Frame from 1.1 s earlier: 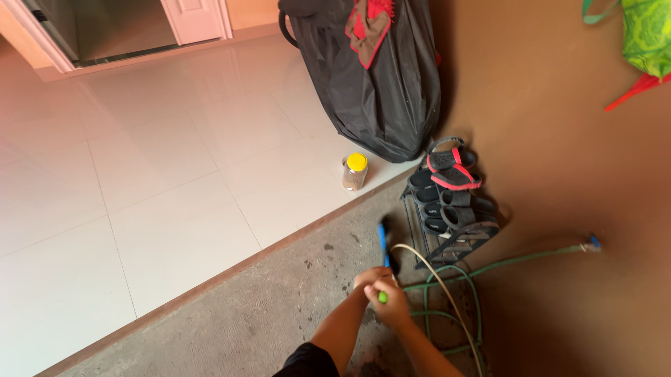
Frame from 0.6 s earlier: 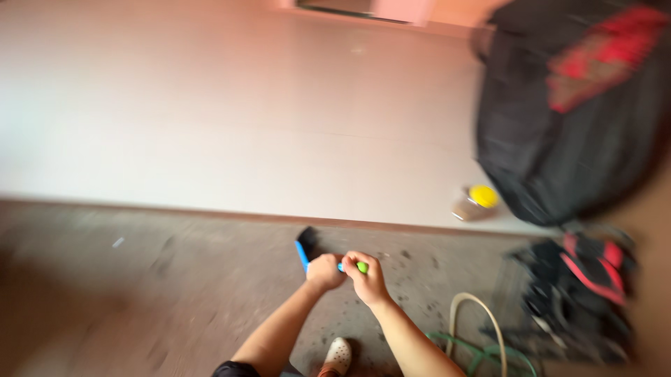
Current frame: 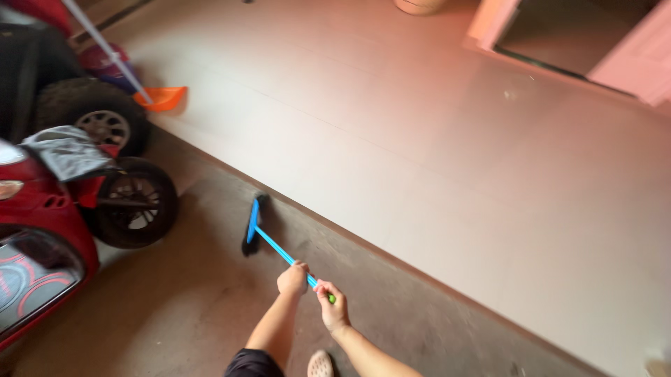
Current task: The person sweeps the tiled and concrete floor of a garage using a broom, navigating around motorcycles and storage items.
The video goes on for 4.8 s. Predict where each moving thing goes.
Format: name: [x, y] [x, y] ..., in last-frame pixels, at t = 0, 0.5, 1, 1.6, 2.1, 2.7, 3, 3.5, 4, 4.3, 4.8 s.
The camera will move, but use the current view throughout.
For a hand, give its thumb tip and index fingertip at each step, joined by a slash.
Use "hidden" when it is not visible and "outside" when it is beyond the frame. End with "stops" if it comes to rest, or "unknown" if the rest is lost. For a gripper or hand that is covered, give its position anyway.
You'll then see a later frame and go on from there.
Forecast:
blue broom with green handle tip: [283, 254] [222, 257] [193, 151] [157, 102] [134, 91] [102, 50] outside outside outside outside outside
small white scrap of trash: hidden hidden hidden hidden hidden hidden hidden hidden [57, 36] [89, 41] hidden
left hand: [309, 276]/[312, 272] [254, 223]/[253, 227] [219, 148]/[221, 151] [191, 111]/[191, 116] [157, 94]/[160, 101] [132, 56]/[134, 57] [141, 8]/[139, 2] [107, 64]/[104, 64] [40, 25]/[50, 33] [79, 39]/[85, 50] [147, 36]/[160, 41]
right hand: [321, 284]/[319, 289] [227, 194]/[244, 205] [180, 123]/[191, 130] [155, 83]/[168, 86] [84, 46]/[104, 54] [103, 21]/[104, 27] outside outside outside outside outside

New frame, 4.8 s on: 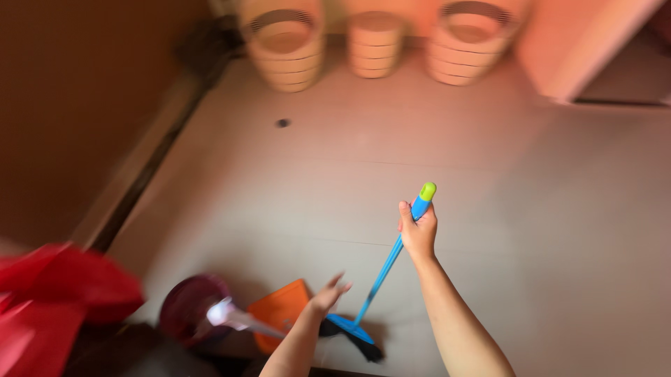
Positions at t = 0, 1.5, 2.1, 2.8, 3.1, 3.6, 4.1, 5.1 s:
blue broom with green handle tip: [385, 270] outside outside outside outside outside outside outside
left hand: [353, 283]/[345, 270] outside outside outside outside outside outside outside
right hand: [403, 200]/[413, 207] outside outside outside outside outside outside outside

